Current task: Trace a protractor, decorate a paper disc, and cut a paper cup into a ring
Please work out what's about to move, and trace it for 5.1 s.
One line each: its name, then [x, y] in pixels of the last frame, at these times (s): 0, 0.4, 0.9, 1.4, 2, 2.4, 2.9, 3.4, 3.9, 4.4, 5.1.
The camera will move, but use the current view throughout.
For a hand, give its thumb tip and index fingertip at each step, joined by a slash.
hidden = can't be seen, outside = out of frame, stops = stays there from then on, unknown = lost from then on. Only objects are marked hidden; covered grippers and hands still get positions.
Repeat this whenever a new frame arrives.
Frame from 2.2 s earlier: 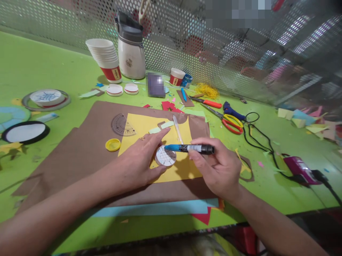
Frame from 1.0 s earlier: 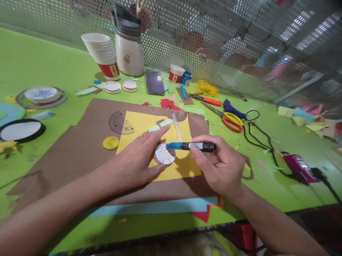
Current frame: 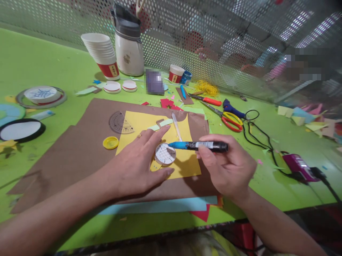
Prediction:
black marker with blue tip: [198, 146] [199, 143] [190, 144] [190, 145] [198, 143] [194, 143] [190, 144] [191, 145] [192, 144] [194, 144] [195, 144]
right hand: [197, 149]/[202, 143] [200, 143]/[203, 139] [189, 147]/[194, 142] [190, 148]/[193, 142] [197, 146]/[201, 139] [195, 146]/[197, 139] [189, 146]/[192, 140] [190, 147]/[192, 141] [190, 147]/[194, 141] [192, 147]/[196, 141] [194, 147]/[197, 141]

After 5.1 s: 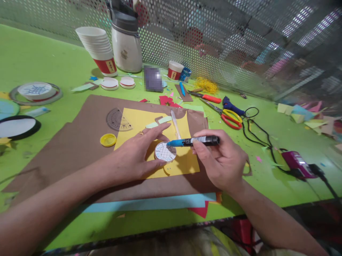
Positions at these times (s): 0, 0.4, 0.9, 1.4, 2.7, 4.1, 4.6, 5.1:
black marker with blue tip: [193, 142] [195, 142] [195, 143] [195, 142] [226, 109] [193, 59] [230, 82] [198, 135]
left hand: [164, 159]/[170, 124] [164, 159]/[170, 124] [163, 159]/[170, 125] [163, 159]/[169, 125] [160, 157]/[169, 126] [151, 161]/[164, 127] [161, 158]/[166, 125] [164, 161]/[166, 122]
right hand: [193, 144]/[196, 138] [193, 144]/[196, 139] [194, 145]/[197, 139] [195, 144]/[197, 139] [233, 103]/[232, 106] [194, 47]/[197, 45] [245, 60]/[240, 82] [209, 126]/[205, 128]

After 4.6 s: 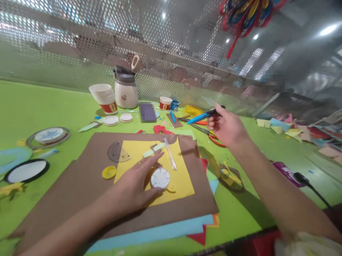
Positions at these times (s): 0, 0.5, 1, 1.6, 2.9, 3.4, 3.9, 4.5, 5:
black marker with blue tip: [206, 115] [187, 159] [183, 165] [183, 169] [183, 168] [185, 168] stops
left hand: [159, 185]/[161, 153] [162, 187]/[161, 151] [163, 190]/[163, 153] [164, 190]/[164, 153] [167, 189]/[166, 155] stops
right hand: [212, 101]/[213, 115] [194, 152]/[192, 153] [185, 167]/[185, 162] [185, 172]/[185, 165] stops

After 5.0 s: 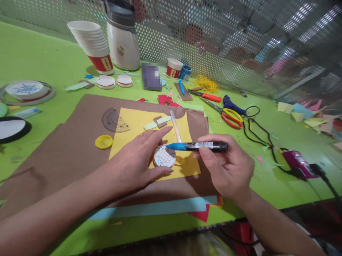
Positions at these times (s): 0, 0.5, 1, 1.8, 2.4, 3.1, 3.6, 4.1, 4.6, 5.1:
black marker with blue tip: [197, 146] [194, 147] [195, 147] [193, 147] [201, 149] [195, 149] [194, 150] [191, 150] [193, 150] [196, 151]
left hand: [169, 167]/[172, 127] [163, 166]/[174, 128] [163, 164]/[172, 127] [164, 165]/[172, 126] [173, 174]/[169, 123] [165, 164]/[170, 123] stops
right hand: [197, 150]/[199, 142] [194, 150]/[197, 144] [195, 151]/[198, 144] [193, 151]/[196, 143] [203, 152]/[206, 144] [196, 154]/[199, 146] [194, 154]/[197, 146] [191, 155]/[194, 148] [194, 154]/[197, 147] [196, 154]/[200, 148]

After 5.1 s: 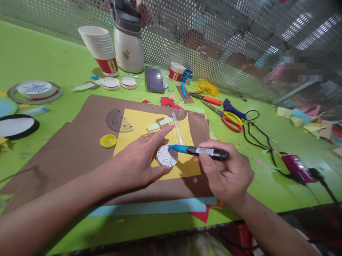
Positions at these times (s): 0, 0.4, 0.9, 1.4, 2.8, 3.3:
black marker with blue tip: [198, 151] [196, 152] [198, 152] [198, 153] [216, 135] [216, 135]
left hand: [167, 165]/[173, 126] [167, 165]/[174, 127] [167, 164]/[175, 127] [167, 165]/[174, 127] [168, 169]/[171, 126] [143, 132]/[147, 108]
right hand: [198, 154]/[201, 148] [197, 155]/[199, 151] [199, 153]/[200, 151] [199, 154]/[200, 152] [231, 126]/[223, 133] [230, 123]/[222, 132]

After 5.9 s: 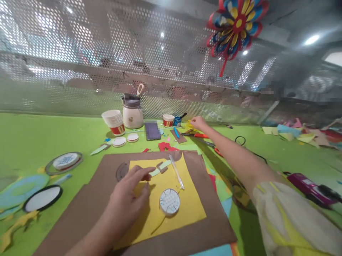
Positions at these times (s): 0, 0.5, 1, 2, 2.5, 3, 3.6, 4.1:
white patterned paper disc: [170, 201] [170, 201] [170, 201] [152, 181] [161, 176] [146, 166] [118, 141] hidden
left hand: [145, 187]/[155, 173] [140, 188]/[151, 166] [172, 221]/[171, 175] [158, 190]/[135, 159] [145, 177]/[149, 164] [142, 169]/[143, 164] [112, 141]/[114, 139] unknown
right hand: [187, 122]/[189, 120] [179, 126]/[179, 123] [208, 127]/[208, 124] [167, 191]/[158, 190] [168, 183]/[162, 188] [177, 174]/[171, 178] [175, 181]/[173, 183] [175, 182]/[173, 186]

